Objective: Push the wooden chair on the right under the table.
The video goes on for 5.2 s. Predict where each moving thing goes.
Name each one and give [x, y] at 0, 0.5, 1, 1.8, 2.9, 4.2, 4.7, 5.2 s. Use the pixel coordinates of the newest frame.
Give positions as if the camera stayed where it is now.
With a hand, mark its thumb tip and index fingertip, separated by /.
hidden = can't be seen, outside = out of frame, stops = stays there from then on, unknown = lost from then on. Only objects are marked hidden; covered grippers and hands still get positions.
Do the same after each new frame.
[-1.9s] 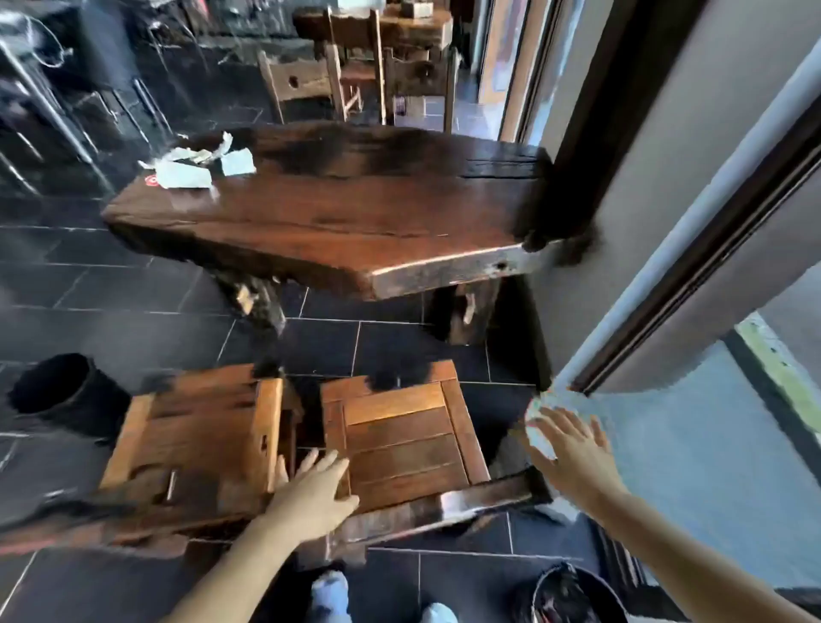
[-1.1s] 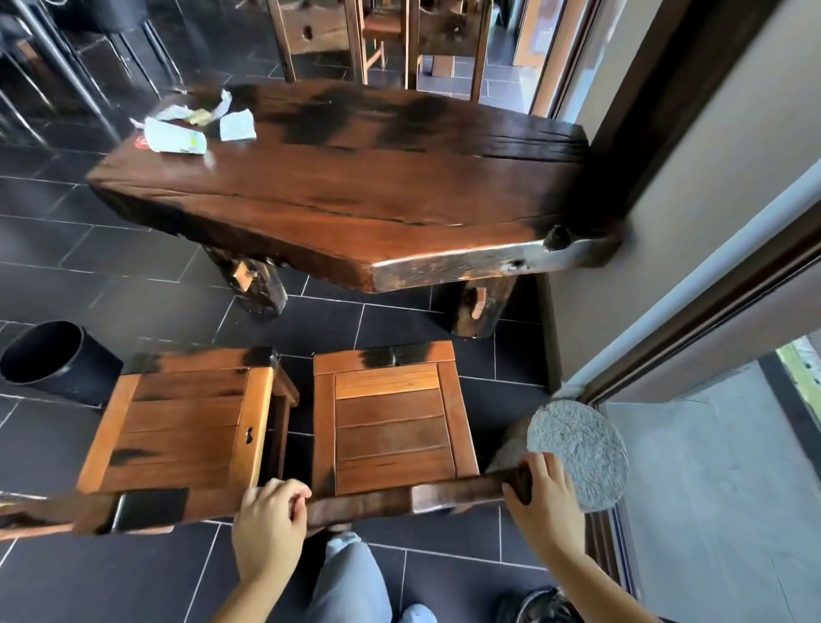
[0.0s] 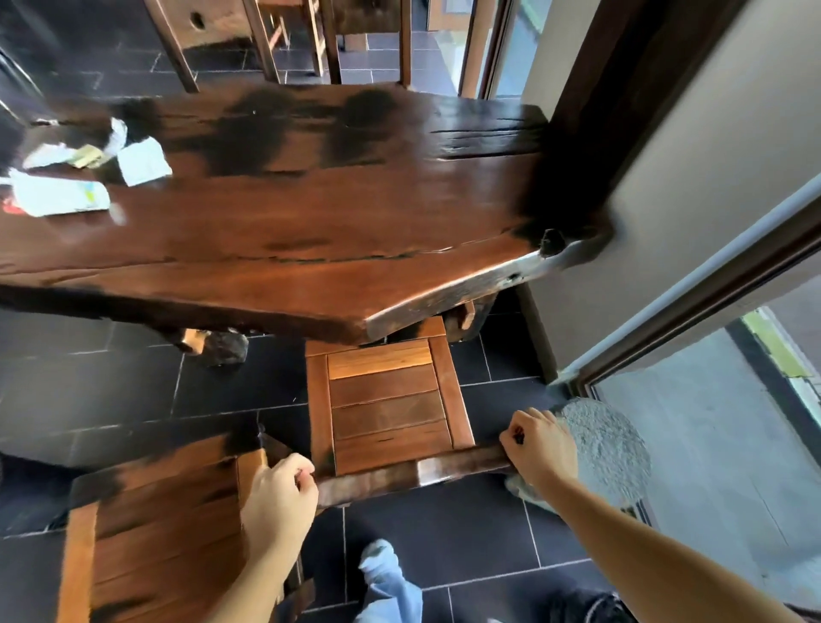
wooden chair with one pale seat slat: [389, 424] [389, 405] [391, 395] [399, 403] [403, 387] [406, 398] stops
left hand: [304, 476]/[313, 471] [314, 445]/[321, 442] [309, 415]/[314, 415] [321, 407]/[312, 426] [334, 395]/[326, 392] [343, 455]/[343, 432] [348, 479]/[345, 454] [351, 477]/[337, 442]
right hand: [507, 435]/[514, 441] [507, 399]/[515, 413] [499, 386]/[500, 392] [508, 424]/[504, 423] [511, 415]/[516, 377] [547, 422]/[523, 400] [560, 434]/[526, 414] [516, 422]/[523, 410]

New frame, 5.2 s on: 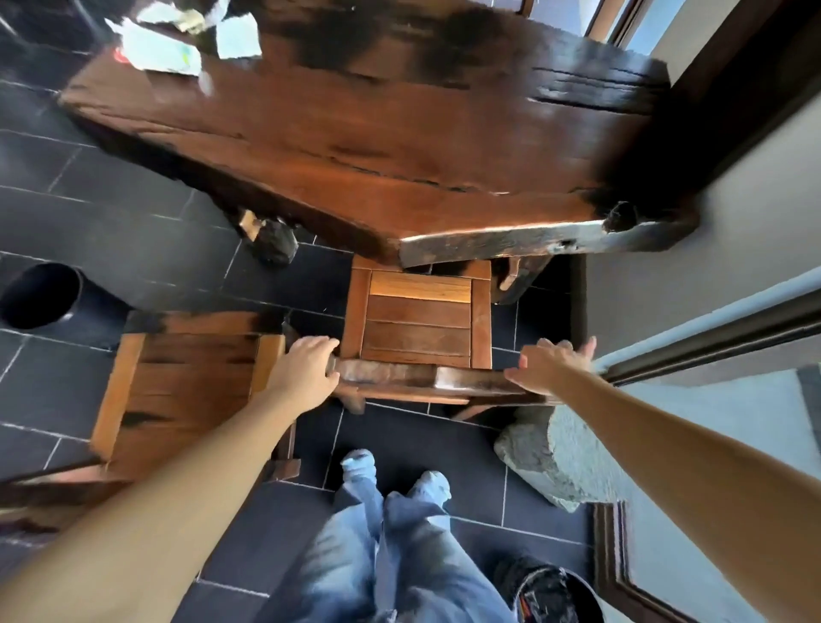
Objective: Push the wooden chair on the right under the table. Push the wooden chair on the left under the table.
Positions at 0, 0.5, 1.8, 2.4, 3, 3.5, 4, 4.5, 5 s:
wooden chair with one pale seat slat: [417, 340] [434, 346] stops
wooden chair with keyhole in seat edge: [180, 411] [180, 411] [209, 397] [220, 423] [247, 362] [268, 320] [274, 315] [269, 313] [261, 326]
left hand: [339, 366]/[336, 334] [232, 375]/[222, 333] outside outside outside [9, 309]/[16, 286] [39, 314]/[46, 288] [11, 317]/[36, 286] outside/[21, 290]
right hand: [508, 370]/[521, 363] [314, 377]/[314, 353] [88, 567]/[100, 518] [104, 556]/[111, 530] [157, 434]/[164, 419] [211, 349]/[226, 336] [209, 353]/[234, 321] [221, 365]/[234, 325] [207, 375]/[217, 344]

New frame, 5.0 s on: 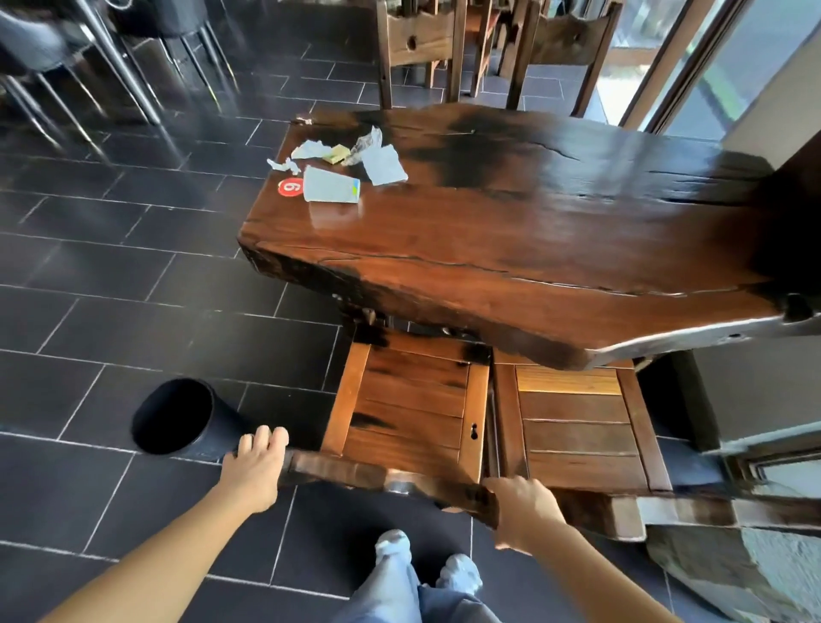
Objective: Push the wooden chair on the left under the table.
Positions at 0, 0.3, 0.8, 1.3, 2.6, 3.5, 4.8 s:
wooden chair with one pale seat slat: [580, 439] [580, 439] [572, 445] [575, 448] [570, 445] [565, 425] [599, 423]
left hand: [259, 479]/[281, 443] [370, 439]/[360, 430] [608, 477]/[585, 470] [637, 485]/[629, 493] [629, 474]/[614, 476] [629, 425]/[612, 425] [316, 449]/[304, 447]
right hand: [498, 530]/[484, 488] [506, 481]/[507, 466] [771, 487]/[762, 473] outside outside [814, 482]/outside [473, 492]/[471, 489]

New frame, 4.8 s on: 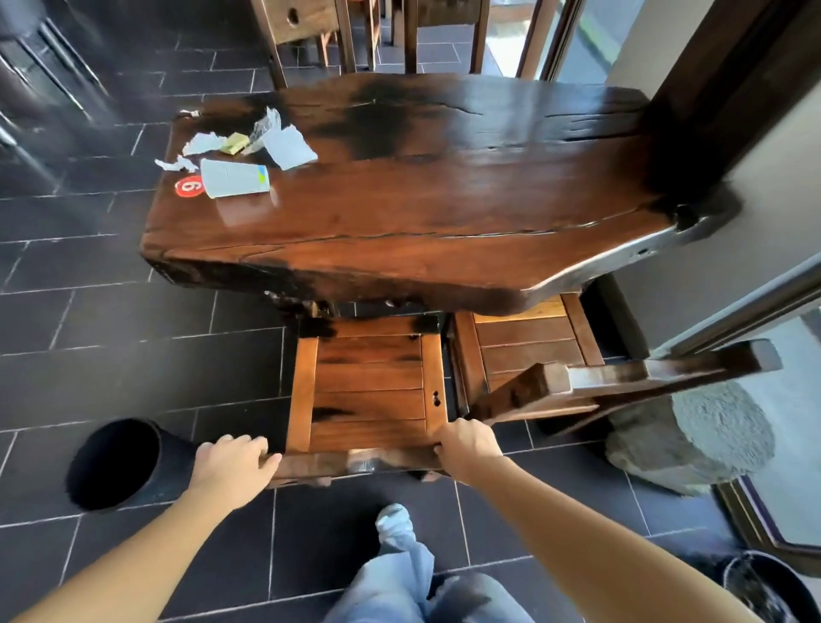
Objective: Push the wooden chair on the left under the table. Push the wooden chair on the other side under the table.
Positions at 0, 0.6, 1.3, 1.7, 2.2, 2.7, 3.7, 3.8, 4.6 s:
wooden chair with keyhole in seat edge: [368, 411] [373, 413] [376, 407] [389, 382] [391, 379] [392, 381] [421, 406] stops
left hand: [279, 446]/[266, 448] [275, 449]/[265, 450] [272, 454]/[274, 458] [311, 412]/[311, 420] [339, 406]/[327, 404] [299, 441]/[323, 408] [221, 349]/[154, 308] [160, 326]/[79, 278] outside
right hand: [444, 444]/[442, 442] [451, 525]/[447, 483] [466, 514]/[449, 455] [495, 401]/[472, 369] [499, 401]/[479, 363] [519, 420]/[483, 372] [276, 333]/[262, 285] [221, 307]/[212, 256] [40, 124]/[47, 88]

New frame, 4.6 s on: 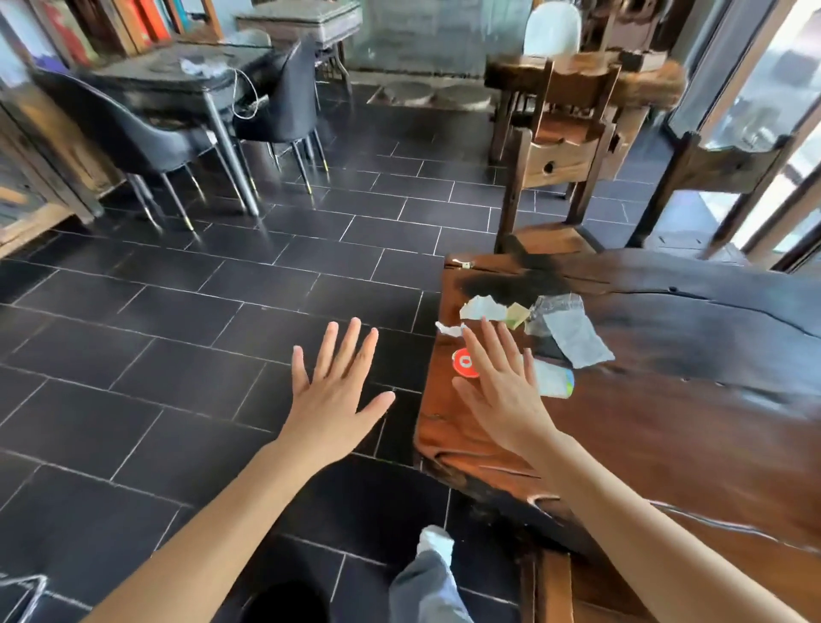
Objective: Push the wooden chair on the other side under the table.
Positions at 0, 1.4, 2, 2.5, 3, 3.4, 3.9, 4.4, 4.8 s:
wooden chair with dark-edged seat: [552, 206] [552, 206] [552, 206] [552, 206] [552, 206] [552, 206] [559, 200] [564, 202] [578, 216]
left hand: [389, 383]/[368, 320] [369, 133]/[371, 103] [443, 90]/[448, 68] [514, 83]/[528, 67] [574, 87]/[592, 78] [595, 113]/[608, 119] [602, 126]/[596, 130] [608, 133]/[605, 135] [627, 144]/[624, 145]
right hand: [458, 372]/[465, 323] [405, 151]/[425, 134] [474, 100]/[492, 86] [519, 104]/[538, 98] [569, 107]/[587, 106] [564, 126]/[576, 138] [522, 135]/[531, 134] [532, 133]/[539, 127] [545, 146]/[554, 136]

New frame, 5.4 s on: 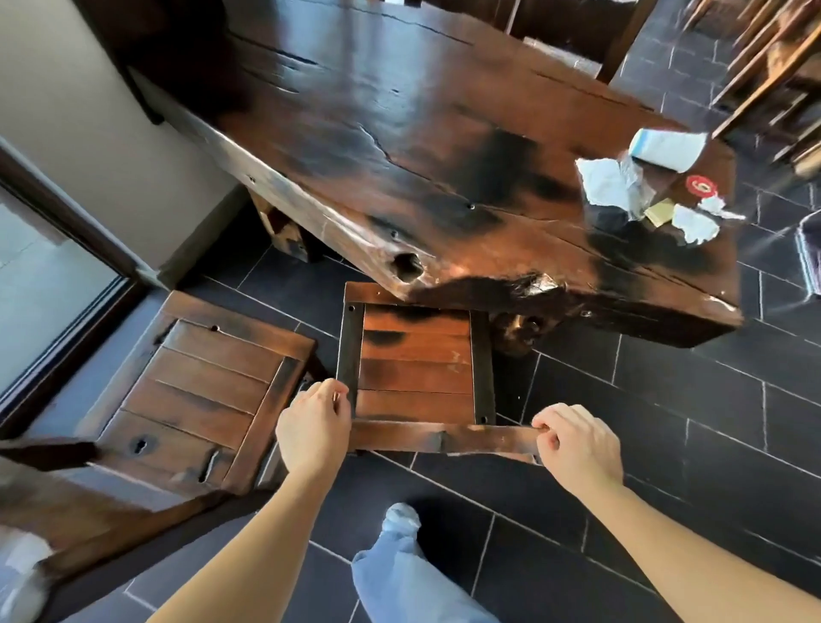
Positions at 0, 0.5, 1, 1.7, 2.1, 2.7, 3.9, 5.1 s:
wooden chair with dark-edged seat: [414, 385] [410, 377] [411, 392] [423, 368] [426, 364] [414, 362] [408, 340] [393, 389]
left hand: [337, 398]/[345, 399] [329, 376]/[337, 378] [326, 378]/[332, 381] [344, 328]/[350, 331] [342, 324]/[346, 328] [331, 318]/[333, 319] [331, 295]/[333, 298] [253, 453]/[273, 431]
right hand: [544, 442]/[536, 434] [535, 423]/[527, 427] [522, 491]/[511, 490] [524, 431]/[516, 431] [526, 429]/[518, 428] [513, 429]/[502, 430] [505, 408]/[495, 415] [480, 430]/[497, 397]

